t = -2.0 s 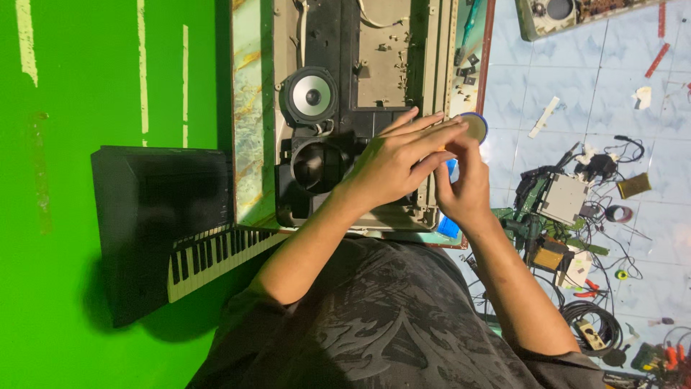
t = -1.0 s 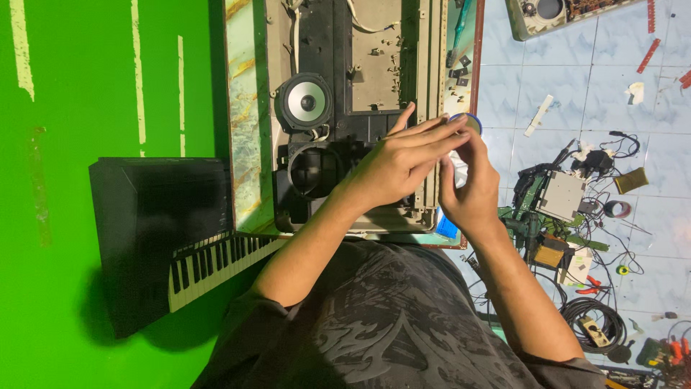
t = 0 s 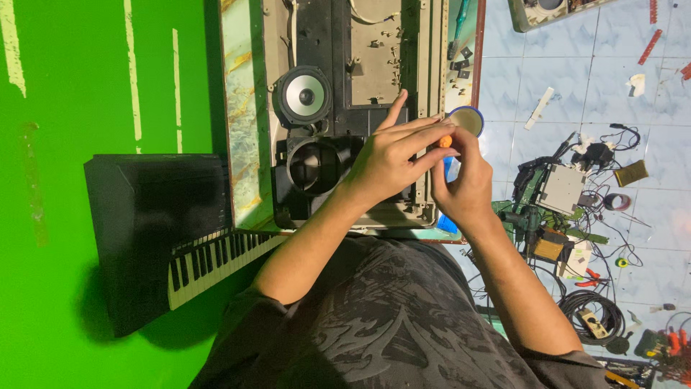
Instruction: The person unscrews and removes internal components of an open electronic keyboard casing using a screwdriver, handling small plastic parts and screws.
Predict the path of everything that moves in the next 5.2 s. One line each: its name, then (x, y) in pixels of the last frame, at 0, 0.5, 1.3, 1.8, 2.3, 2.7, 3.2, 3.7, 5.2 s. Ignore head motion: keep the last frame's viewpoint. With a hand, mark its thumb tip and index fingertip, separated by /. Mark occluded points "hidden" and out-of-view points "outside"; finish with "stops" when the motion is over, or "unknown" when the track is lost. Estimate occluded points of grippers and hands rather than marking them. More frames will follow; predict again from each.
orange and black screwdriver: (444, 142) (449, 144) (444, 147) (446, 147) (465, 144) (479, 145) (476, 137) (459, 125) (443, 239)
left hand: (450, 157)/(451, 131) (399, 143)/(409, 122) (407, 147)/(409, 127) (406, 145)/(408, 126) (395, 156)/(404, 131) (397, 155)/(396, 133) (379, 128)/(384, 118) (392, 94)/(390, 94) (384, 197)/(388, 187)
right hand: (438, 156)/(453, 128) (446, 152)/(463, 131) (442, 156)/(454, 133) (443, 155)/(456, 132) (466, 150)/(484, 127) (488, 149)/(509, 132) (486, 143)/(512, 135) (459, 136)/(483, 126) (441, 245)/(455, 231)

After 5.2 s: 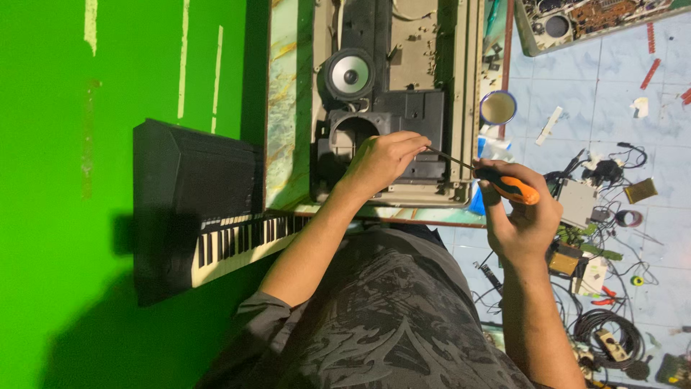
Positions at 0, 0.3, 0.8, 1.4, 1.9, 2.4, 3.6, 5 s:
orange and black screwdriver: (486, 175) (478, 215) (491, 201) (497, 157) (471, 161) (465, 160) (452, 139) (434, 141)
left hand: (422, 149)/(427, 140) (418, 170)/(422, 160) (419, 162)/(423, 152) (420, 133)/(423, 124) (421, 139)/(426, 132) (427, 138)/(430, 131) (425, 148)/(445, 128) (423, 159)/(433, 152)
right hand: (483, 182)/(498, 166) (473, 218)/(487, 211) (490, 209)/(507, 203) (498, 163)/(500, 155) (471, 167)/(473, 147) (460, 164)/(461, 141) (447, 142)/(449, 125) (427, 142)/(421, 110)

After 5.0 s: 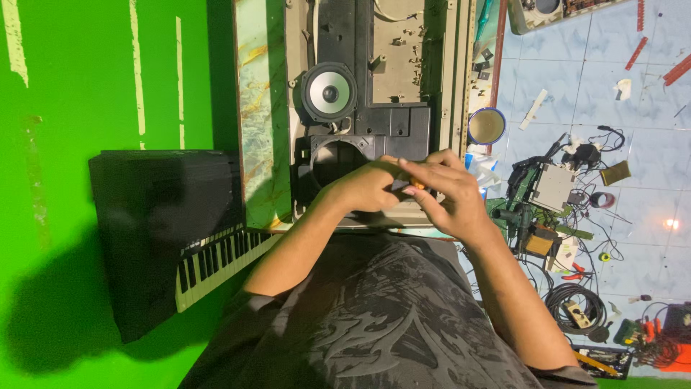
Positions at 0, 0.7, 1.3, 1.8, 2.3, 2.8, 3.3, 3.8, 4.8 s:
orange and black screwdriver: (416, 184) (417, 176) (430, 168) (424, 177) (416, 175) (421, 179) (423, 182) (431, 181) (435, 179)
left hand: (404, 196)/(414, 187) (410, 182)/(418, 168) (415, 171)/(412, 163) (407, 177)/(422, 165) (418, 184)/(424, 171) (420, 181)/(428, 169) (421, 184)/(428, 164) (414, 185)/(424, 176) (427, 185)/(443, 171)
right hand: (408, 192)/(403, 160) (407, 183)/(422, 165) (430, 176)/(430, 146) (434, 187)/(435, 169) (429, 188)/(422, 168) (421, 190)/(428, 159) (417, 185)/(426, 169) (441, 200)/(441, 162) (436, 193)/(453, 157)

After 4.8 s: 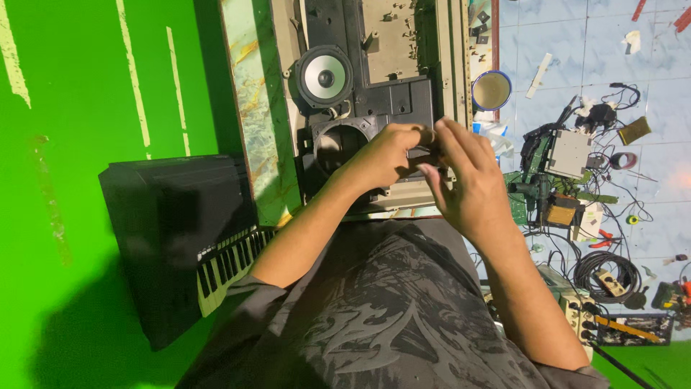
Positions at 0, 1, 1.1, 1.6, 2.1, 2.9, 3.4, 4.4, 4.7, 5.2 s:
orange and black screwdriver: (430, 153) (423, 157) (423, 155) (428, 158) (429, 152) (440, 155) (457, 163) (461, 154) (452, 133) (462, 133)
left hand: (423, 162)/(438, 145) (419, 165)/(422, 149) (419, 165)/(425, 146) (373, 160)/(388, 133) (378, 155)/(386, 136) (382, 158)/(386, 135) (391, 146)/(392, 137) (395, 81)/(395, 77) (395, 66)/(393, 61) (404, 83)/(413, 62)
right hand: (431, 167)/(443, 126) (417, 163)/(422, 139) (420, 163)/(424, 140) (430, 163)/(439, 145) (430, 156)/(440, 140) (446, 160)/(457, 144) (473, 169)/(488, 151) (440, 117)/(435, 105) (433, 98)/(428, 83) (436, 101)/(432, 89)

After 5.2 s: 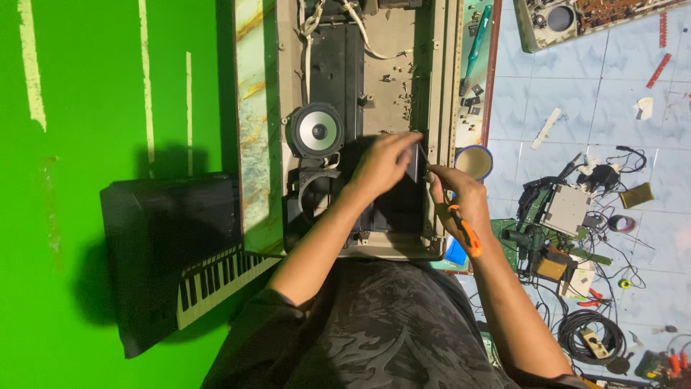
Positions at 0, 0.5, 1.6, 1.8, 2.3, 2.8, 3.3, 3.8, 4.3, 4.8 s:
orange and black screwdriver: (455, 212) (455, 256) (439, 254) (436, 248) stops
left hand: (407, 152)/(417, 134) (406, 209)/(420, 197) (396, 223)/(400, 215) (400, 221)/(402, 211) (398, 215)/(400, 206) (401, 217)/(401, 207) (399, 218)/(400, 207) (405, 227)/(413, 216) (424, 251)/(432, 234) (427, 257)/(432, 232)
right hand: (433, 179)/(431, 166) (438, 251)/(445, 240) (436, 256)/(448, 245) (432, 251)/(441, 241) (433, 247)/(446, 236) (433, 247)/(444, 236) (435, 247)/(448, 235) (435, 247)/(447, 234) (433, 247)/(437, 232) (433, 247)/(437, 232)

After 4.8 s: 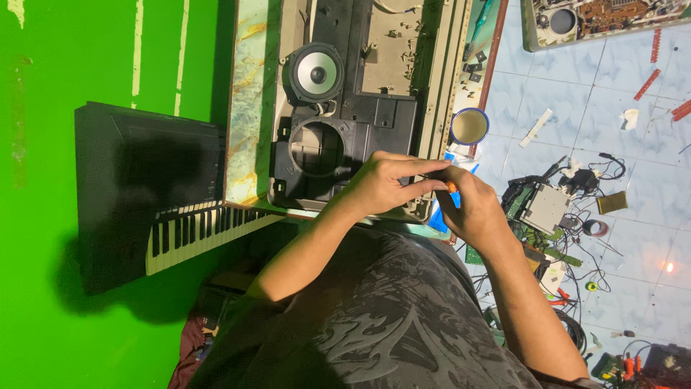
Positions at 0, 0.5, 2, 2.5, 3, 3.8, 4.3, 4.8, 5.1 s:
orange and black screwdriver: (447, 184) (446, 182) (439, 176) (433, 173) (433, 181) (439, 177) (439, 183) (444, 183) (446, 177)
left hand: (437, 189)/(447, 161) (438, 185)/(448, 157) (428, 183)/(453, 158) (436, 182)/(444, 151) (422, 193)/(440, 169) (438, 181)/(441, 170) (417, 192)/(437, 177) (428, 184)/(432, 174) (432, 184)/(437, 173)
right hand: (439, 192)/(447, 172) (438, 190)/(445, 168) (430, 180)/(447, 168) (446, 193)/(447, 167) (435, 189)/(445, 186) (443, 182)/(450, 170) (441, 194)/(440, 174) (440, 189)/(441, 175) (440, 178)/(450, 159)

